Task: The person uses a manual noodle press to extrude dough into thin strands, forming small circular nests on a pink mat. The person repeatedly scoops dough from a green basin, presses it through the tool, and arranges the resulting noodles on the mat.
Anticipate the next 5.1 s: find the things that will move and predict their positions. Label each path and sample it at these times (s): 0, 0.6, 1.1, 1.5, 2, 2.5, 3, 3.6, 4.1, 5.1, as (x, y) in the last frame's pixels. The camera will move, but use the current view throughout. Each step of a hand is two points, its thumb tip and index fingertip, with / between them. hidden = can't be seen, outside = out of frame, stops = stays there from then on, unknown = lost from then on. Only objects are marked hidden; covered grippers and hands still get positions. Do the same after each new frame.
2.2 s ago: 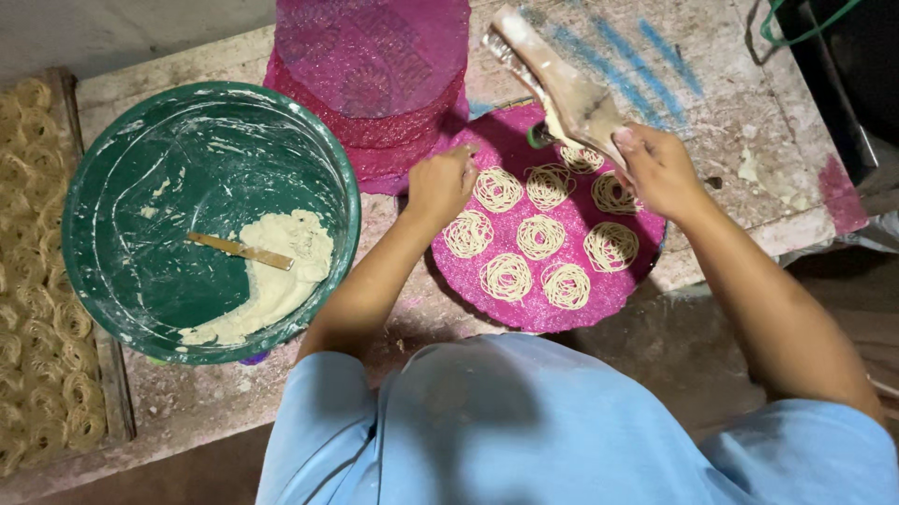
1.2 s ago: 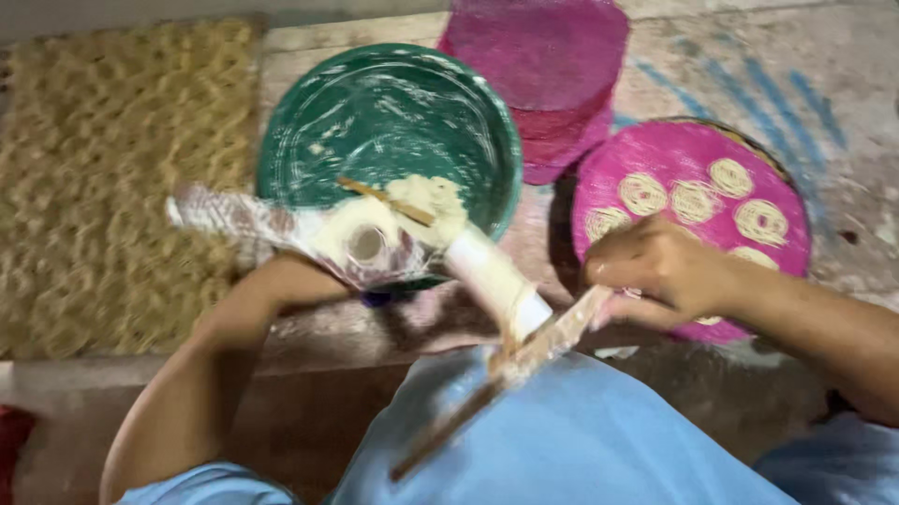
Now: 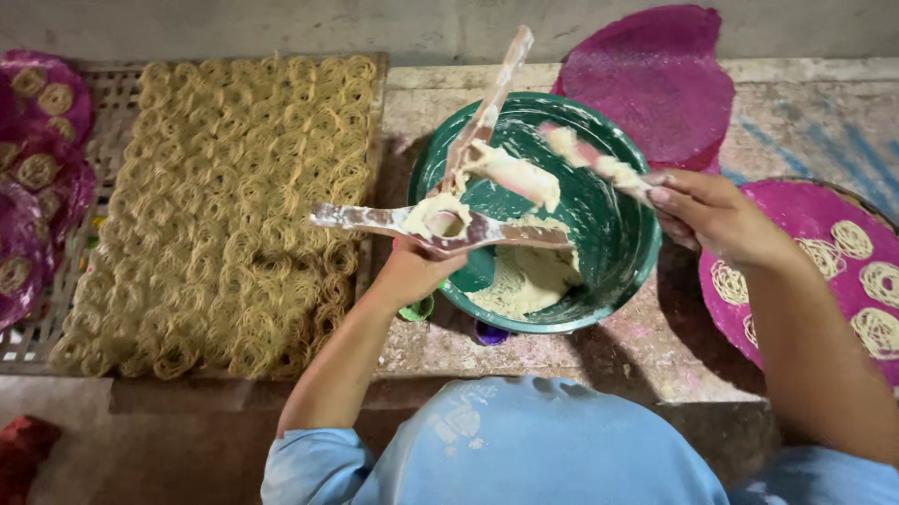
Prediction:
wooden noodle press: (461, 196) (485, 186) (509, 202) (476, 185) (454, 182) (475, 215) (476, 214) (505, 222) (493, 210) (485, 196)
wooden spatula: (597, 163) (539, 193) (534, 226) (539, 203) (559, 244) (550, 276) (542, 303) (573, 231) (534, 234) (491, 174)
left hand: (464, 257)/(449, 219) (518, 236)/(453, 155) (500, 234)/(494, 180) (492, 215)/(480, 168) (461, 200)/(453, 158) (478, 231)/(459, 186) (482, 232)/(473, 192) (502, 252)/(513, 213) (493, 243)/(492, 189) (498, 216)/(490, 176)
right hand: (656, 191)/(633, 193) (581, 224)/(563, 195) (580, 244)/(560, 226) (585, 237)/(573, 209) (590, 261)/(576, 243) (570, 277)/(542, 263) (564, 315)/(546, 299) (605, 243)/(595, 231) (598, 236)/(589, 224) (558, 225)/(544, 191)

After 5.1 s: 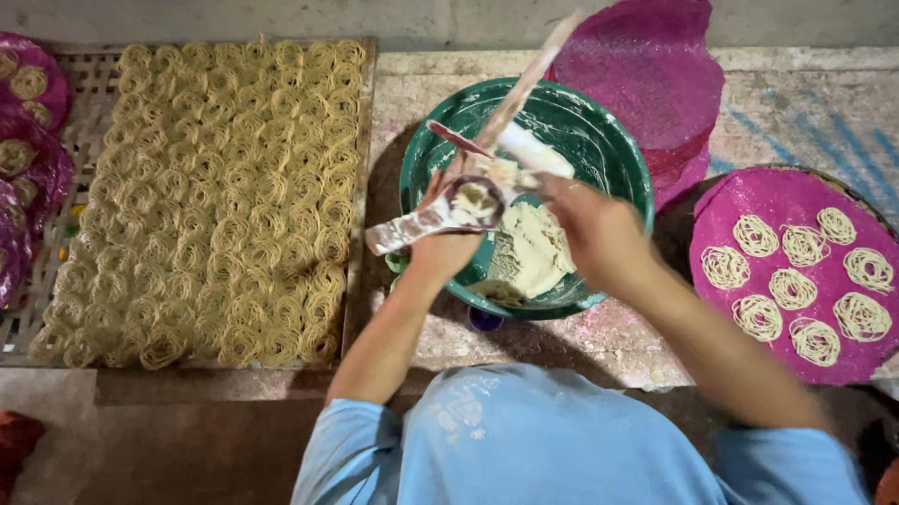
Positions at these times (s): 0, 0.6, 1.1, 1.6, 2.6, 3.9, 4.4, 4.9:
wooden noodle press: (478, 182) (458, 153) (646, 227) (715, 371) outside (781, 275) (783, 265) (787, 260)
wooden spatula: (485, 157) (507, 219) (511, 238) (516, 258) stops
round pink mesh mat: (796, 274) (796, 274) (796, 274) (796, 274) (730, 277) (818, 263) stops
round woven bamboo tray: (796, 271) (796, 271) (796, 271) (796, 271) (727, 274) (801, 270) stops
left hand: (491, 203)/(483, 162) (468, 183)/(457, 137) (582, 287)/(596, 285) (701, 384)/(695, 357) (684, 185)/(695, 176) (704, 186)/(728, 181) (705, 174)/(725, 174) (705, 167)/(747, 176)
right hand: (551, 209)/(537, 176) (539, 249)/(527, 222) (757, 212)/(722, 135) (804, 416)/(851, 385) outside/(881, 379) (838, 325)/(820, 374) (849, 310)/(817, 362) (851, 302)/(822, 334)

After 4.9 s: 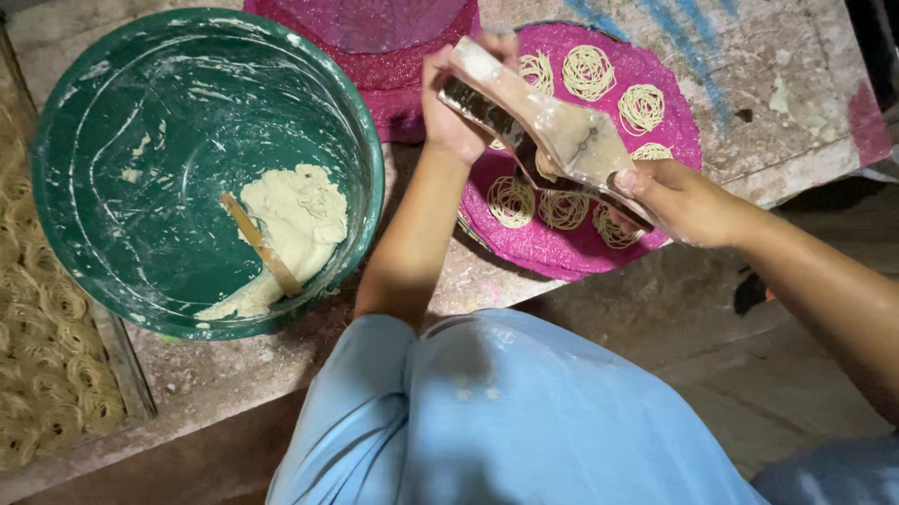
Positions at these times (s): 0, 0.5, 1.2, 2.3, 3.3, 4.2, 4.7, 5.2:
wooden noodle press: (562, 143) (581, 114) outside (345, 29) stops
round pink mesh mat: (583, 147) (571, 153) (572, 145) (568, 150) outside outside stops
round woven bamboo tray: (579, 150) (562, 153) (561, 151) (563, 152) outside (733, 134) (547, 165) (551, 167)
round pale pink mesh mat: (368, 21) (368, 21) (368, 21) (368, 21) (368, 21) (368, 21) (368, 21) outside
left hand: (445, 54)/(492, 52) (475, 199)/(482, 149) (455, 208)/(446, 175) (454, 143)/(436, 137) (422, 159)/(412, 132) (468, 168)/(442, 135) (444, 201)/(422, 170) (445, 205)/(430, 179)
right hand: (623, 175)/(616, 211) (641, 155)/(619, 186) (390, 41)/(425, 20) (641, 216)/(630, 199) (728, 48)/(750, 15) (819, 229)/(808, 204) (667, 159)/(670, 144) outside

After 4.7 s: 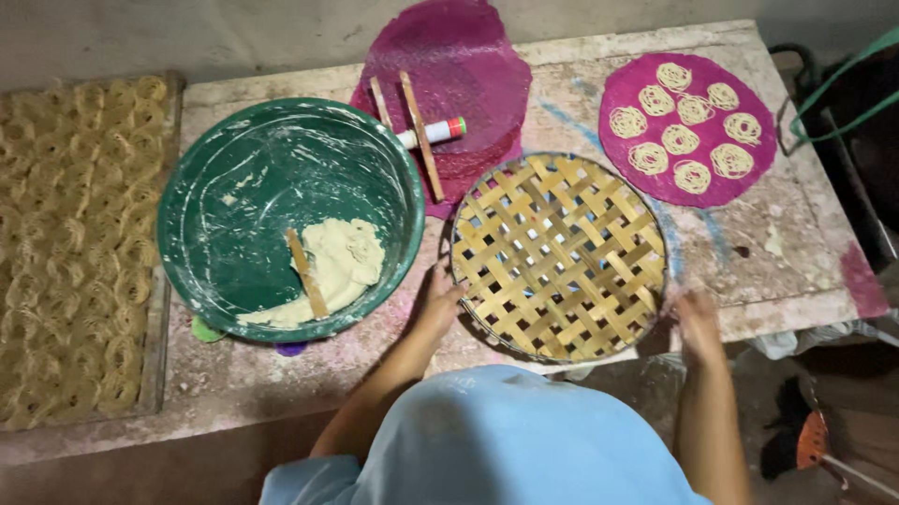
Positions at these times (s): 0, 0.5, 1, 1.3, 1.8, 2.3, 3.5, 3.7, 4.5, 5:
wooden noodle press: (419, 136) (419, 136) (419, 136) (419, 136) (419, 136) (419, 136) (568, 282) (554, 274) (565, 263) (567, 249)
round pale pink mesh mat: (447, 81) (447, 78) (456, 63) (545, 74) (562, 245) (564, 251) (572, 244) stops
left hand: (468, 281)/(454, 252) (468, 283)/(460, 261) (462, 296)/(461, 275) (463, 293)/(460, 273) (427, 250)/(443, 249) (480, 279)/(461, 250) (463, 199)/(498, 199) (453, 195)/(476, 208) (465, 185)/(491, 200) (509, 242)/(526, 241)
right hand: (670, 280)/(675, 268) (495, 106)/(494, 114) (496, 67)/(495, 79) (604, 59)/(603, 56) (634, 299)/(633, 305) (538, 217)/(564, 192) (639, 308)/(622, 351) (608, 303)/(620, 354) (617, 289)/(629, 330) (615, 277)/(619, 310)

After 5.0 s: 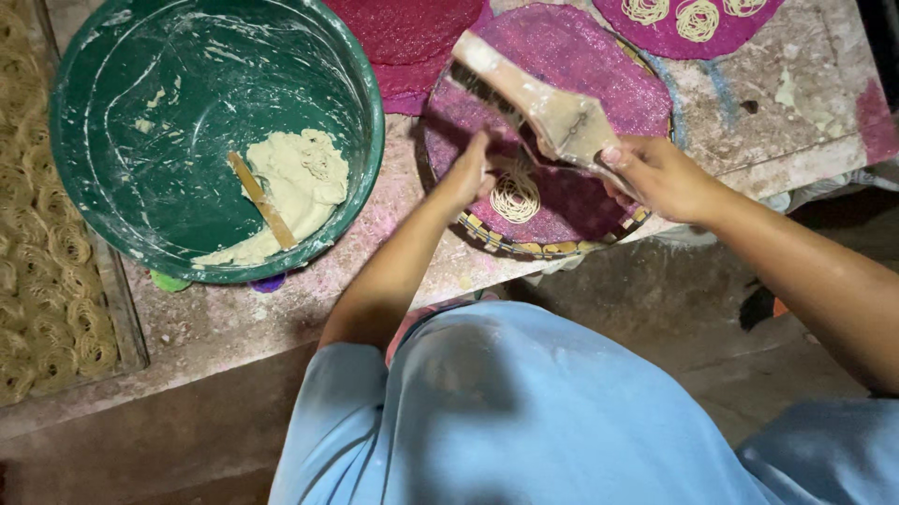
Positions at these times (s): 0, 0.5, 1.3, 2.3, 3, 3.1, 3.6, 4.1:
wooden noodle press: (555, 123) (582, 124) (522, 166) (515, 126) (495, 108) (475, 105) (473, 97) (488, 70)
left hand: (487, 128)/(506, 124) (452, 192)/(421, 144) (381, 107)/(417, 126) (450, 122)/(490, 139) (363, 39)/(393, 61) (352, 37)/(380, 63) (365, 31)/(378, 58) (396, 12)/(425, 22)
right hand: (610, 149)/(615, 187) (650, 158)/(628, 198) (574, 172)/(592, 207) (571, 140)/(588, 172) (552, 106)/(565, 146) (529, 107)/(543, 134) (524, 97)/(535, 121) (539, 72)/(554, 103)

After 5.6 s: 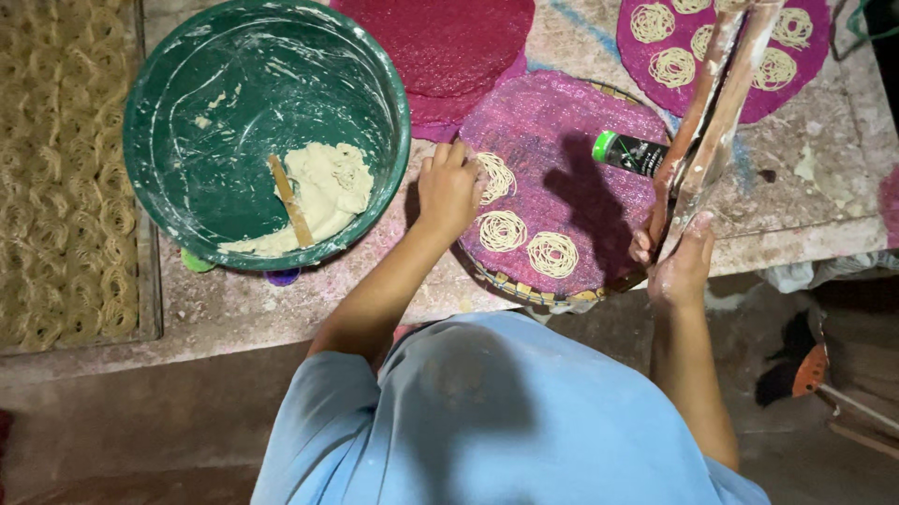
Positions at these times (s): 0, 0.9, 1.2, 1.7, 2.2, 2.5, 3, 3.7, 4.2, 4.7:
wooden noodle press: (688, 147) (680, 152) (605, 135) (333, 334) (283, 221) (299, 168) (212, 165) (189, 172) (190, 172) (202, 167)
wooden spatula: (289, 201) (289, 201) (289, 201) (289, 201) (289, 201) (289, 201) (289, 201) (342, 171) (375, 152) (373, 219)
left hand: (481, 184)/(478, 173) (493, 207)/(518, 190) (461, 167)/(461, 134) (344, 317)/(370, 286) (265, 251)/(294, 245) (308, 225)/(309, 202) (270, 191)/(247, 171) (225, 171)/(158, 142) (225, 169)/(152, 139) (232, 170)/(164, 135)
right hand: (715, 213)/(661, 210) (697, 225)/(648, 224) (610, 216)/(606, 215) (384, 333)/(380, 292) (350, 131)/(338, 121) (304, 144)/(265, 102) (263, 181)/(253, 158) (347, 211)/(354, 203) (393, 155)/(384, 153) (385, 232)/(382, 230)

